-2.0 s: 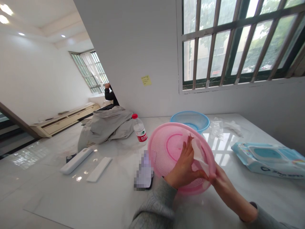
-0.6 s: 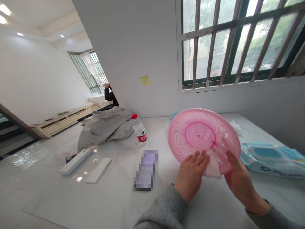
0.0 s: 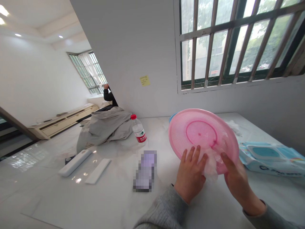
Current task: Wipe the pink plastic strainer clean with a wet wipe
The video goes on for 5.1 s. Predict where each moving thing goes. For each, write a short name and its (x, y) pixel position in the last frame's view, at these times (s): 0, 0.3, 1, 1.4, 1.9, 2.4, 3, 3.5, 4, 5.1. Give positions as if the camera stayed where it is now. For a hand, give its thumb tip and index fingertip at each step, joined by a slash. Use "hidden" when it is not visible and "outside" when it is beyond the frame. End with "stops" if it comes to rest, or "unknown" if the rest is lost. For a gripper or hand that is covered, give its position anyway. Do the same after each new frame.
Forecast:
pink plastic strainer: (203, 140) (197, 142) (201, 141) (202, 140) (204, 139) (206, 140) (200, 139) (202, 139) (200, 138) (193, 140)
white wet wipe: (210, 165) (208, 165) (204, 163) (203, 163) (200, 162) (199, 162) (199, 162) (198, 163) (199, 162) (196, 161)
left hand: (204, 175)/(207, 155) (202, 174)/(206, 153) (198, 166)/(202, 154) (197, 164)/(200, 153) (197, 161)/(199, 154) (198, 160)/(200, 155) (197, 161)/(201, 156) (195, 160)/(200, 153) (195, 160)/(199, 153) (188, 165)/(198, 148)
right hand: (221, 153)/(219, 140) (214, 157)/(215, 142) (217, 153)/(217, 142) (217, 152)/(219, 141) (217, 150)/(217, 142) (221, 147)/(221, 140) (208, 156)/(212, 144) (213, 157)/(216, 141) (210, 155)/(212, 143) (204, 161)/(210, 140)

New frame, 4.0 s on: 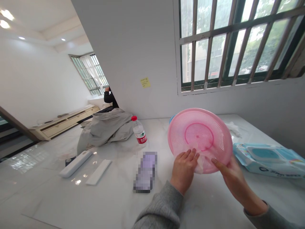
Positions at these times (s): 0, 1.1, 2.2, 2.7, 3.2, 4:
pink plastic strainer: (200, 139) (193, 141) (194, 141) stops
left hand: (195, 161)/(199, 154) (188, 166)/(198, 149) (187, 163)/(197, 148) (190, 162)/(198, 148) (189, 165)/(198, 148) (189, 165)/(198, 149)
right hand: (210, 156)/(212, 144) (203, 162)/(209, 141) (205, 164)/(211, 139) (207, 165)/(211, 140) stops

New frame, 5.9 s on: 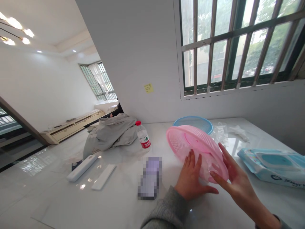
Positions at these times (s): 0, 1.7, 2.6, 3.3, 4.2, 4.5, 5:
pink plastic strainer: (197, 153) (184, 159) (198, 147) (201, 145) stops
white wet wipe: hidden hidden (211, 168) (199, 166) (199, 163) stops
right hand: (212, 168)/(219, 145) (201, 195)/(202, 155) (219, 162)/(215, 147) (221, 160)/(216, 148) (220, 159)/(214, 152) (223, 157)/(216, 151) (222, 156)/(215, 151)

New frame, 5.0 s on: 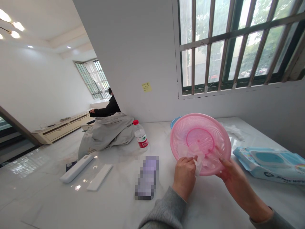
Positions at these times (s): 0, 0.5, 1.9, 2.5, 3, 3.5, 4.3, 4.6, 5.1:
white wet wipe: (195, 160) (193, 160) (199, 164) (197, 163) (192, 161) (188, 159) (198, 161) (204, 165) (199, 164)
left hand: (195, 163)/(199, 163) (196, 167)/(200, 164) (188, 168)/(198, 164) (189, 168)/(199, 153) (187, 165)/(194, 151) (182, 167)/(191, 150) (193, 173)/(205, 158) (199, 169)/(211, 164) (199, 168)/(201, 158)
right hand: (218, 155)/(212, 150) (215, 154)/(210, 152) (218, 157)/(212, 151) (218, 160)/(214, 149) (220, 161)/(219, 145) (226, 157)/(222, 143) (226, 152)/(221, 142) (226, 151)/(220, 143) (220, 156)/(220, 142)

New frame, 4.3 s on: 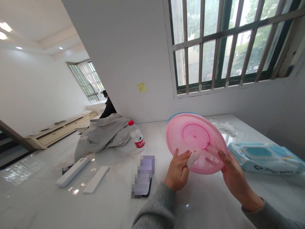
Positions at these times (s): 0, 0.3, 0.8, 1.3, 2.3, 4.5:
pink plastic strainer: (197, 142) (197, 142) (194, 144) (184, 153) (179, 161) (188, 145)
white wet wipe: (193, 159) (198, 162) (194, 161) hidden hidden (204, 166)
left hand: (188, 170)/(199, 156) (193, 166)/(205, 161) (194, 165)/(196, 156) (184, 159)/(176, 142) (185, 156)/(171, 137) (212, 177)/(218, 163)
right hand: (218, 148)/(214, 139) (218, 148)/(213, 140) (213, 153)/(213, 139) (203, 167)/(201, 145) (197, 176)/(195, 151) (208, 169)/(206, 144)

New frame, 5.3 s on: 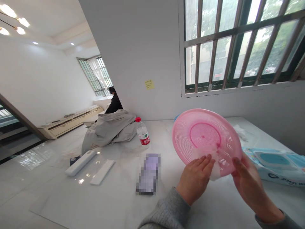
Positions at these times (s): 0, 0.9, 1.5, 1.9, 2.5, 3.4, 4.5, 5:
pink plastic strainer: (206, 142) (217, 133) (201, 143) (203, 142) (206, 141) (201, 136) (208, 147) (221, 142)
white wet wipe: (214, 168) (209, 154) (209, 165) (203, 167) (203, 165) hidden (195, 168) (204, 167)
left hand: (209, 174)/(216, 160) (219, 182)/(214, 158) (203, 176)/(210, 160) (197, 171)/(206, 158) (199, 165)/(206, 159) (194, 164)/(203, 163) (201, 176)/(210, 163) (206, 170)/(211, 162)
right hand: (231, 154)/(227, 141) (247, 147)/(237, 137) (219, 160)/(223, 142) (217, 161)/(222, 144) (208, 166)/(216, 150) (229, 154)/(224, 142) (235, 149)/(232, 146) (243, 150)/(246, 147)

